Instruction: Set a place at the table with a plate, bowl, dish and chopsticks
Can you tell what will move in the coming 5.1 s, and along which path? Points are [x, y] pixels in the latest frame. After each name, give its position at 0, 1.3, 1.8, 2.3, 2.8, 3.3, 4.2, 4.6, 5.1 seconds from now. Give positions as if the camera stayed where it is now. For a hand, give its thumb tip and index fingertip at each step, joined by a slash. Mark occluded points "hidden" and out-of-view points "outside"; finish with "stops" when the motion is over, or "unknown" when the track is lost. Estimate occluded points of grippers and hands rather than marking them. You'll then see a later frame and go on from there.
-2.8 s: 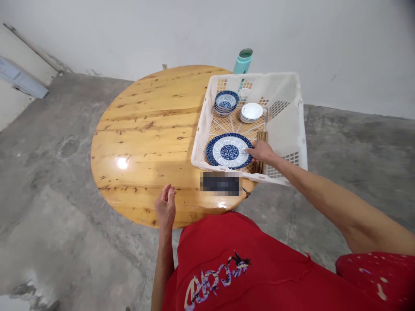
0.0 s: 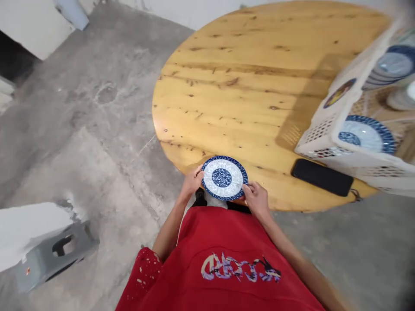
blue and white patterned plate: [223, 178] [220, 148] [215, 146] [217, 149] [215, 147] [214, 145] [216, 146] stops
right hand: [241, 183]/[243, 187] [233, 159]/[230, 158] unknown

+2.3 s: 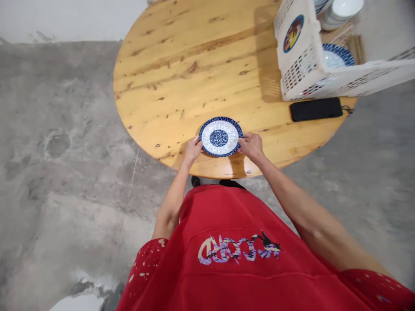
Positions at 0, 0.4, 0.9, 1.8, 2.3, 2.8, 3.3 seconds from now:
left hand: [204, 142]/[206, 137] [201, 142]/[203, 137] [200, 141]/[203, 137] [202, 140]/[203, 138] [199, 140]/[201, 138] [185, 141]/[186, 139] [233, 157]/[230, 155]
right hand: [238, 140]/[236, 141] [236, 140]/[234, 142] [234, 139]/[231, 141] [237, 138]/[232, 140] [236, 137]/[233, 143] [257, 156]/[251, 162] [295, 154]/[287, 159]

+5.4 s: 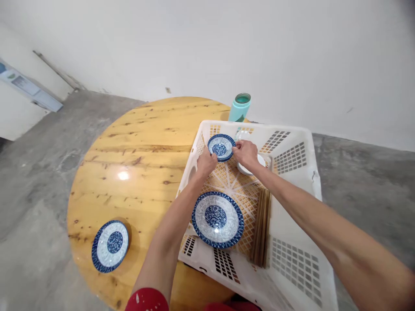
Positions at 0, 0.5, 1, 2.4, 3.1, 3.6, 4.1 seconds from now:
blue and white patterned bowl: [221, 147] [176, 181] [104, 235] [117, 245] [110, 243] stops

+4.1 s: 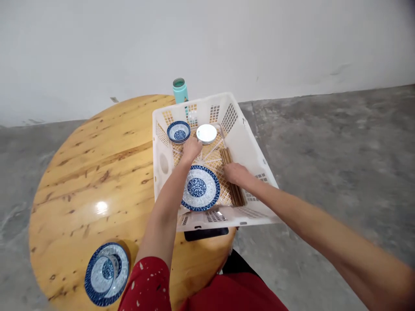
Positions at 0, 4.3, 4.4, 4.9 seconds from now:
pair of wooden chopsticks: hidden [170, 273] [164, 278] [158, 264]
left hand: [200, 141]/[198, 146] [131, 296]/[139, 303] [122, 298]/[130, 303] [114, 293]/[124, 297]
right hand: [226, 175]/[223, 174] [157, 270]/[175, 261] [153, 282]/[173, 269] [155, 283]/[163, 272]

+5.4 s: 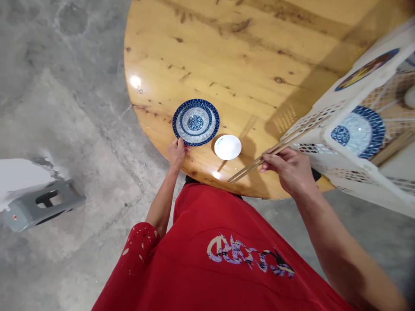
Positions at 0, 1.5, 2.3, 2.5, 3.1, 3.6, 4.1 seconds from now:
pair of wooden chopsticks: [276, 150] [230, 137] [223, 139] [224, 137] [227, 139] [227, 139] [226, 142]
left hand: [181, 138]/[185, 145] [220, 163]/[219, 169] [217, 161]/[215, 162] [217, 160]/[215, 160] [217, 161]/[216, 161] [217, 161]/[215, 167] [213, 161]/[213, 168]
right hand: [260, 157]/[264, 157] [230, 141]/[233, 149] [235, 144]/[233, 147] [234, 144]/[233, 147] [235, 147]/[234, 149] [234, 148]/[234, 151] [232, 152]/[233, 155]

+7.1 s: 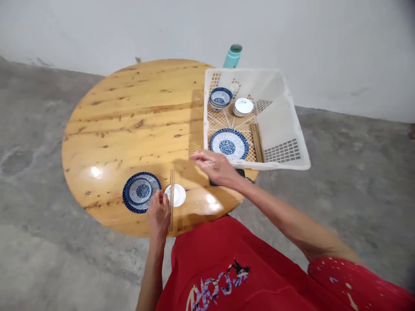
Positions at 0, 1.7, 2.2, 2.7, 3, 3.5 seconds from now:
blue and white patterned plate: [228, 146] [235, 140] [254, 117] [194, 233] [120, 305] [83, 275]
right hand: [199, 161]/[190, 161] [253, 141]/[253, 145] unknown

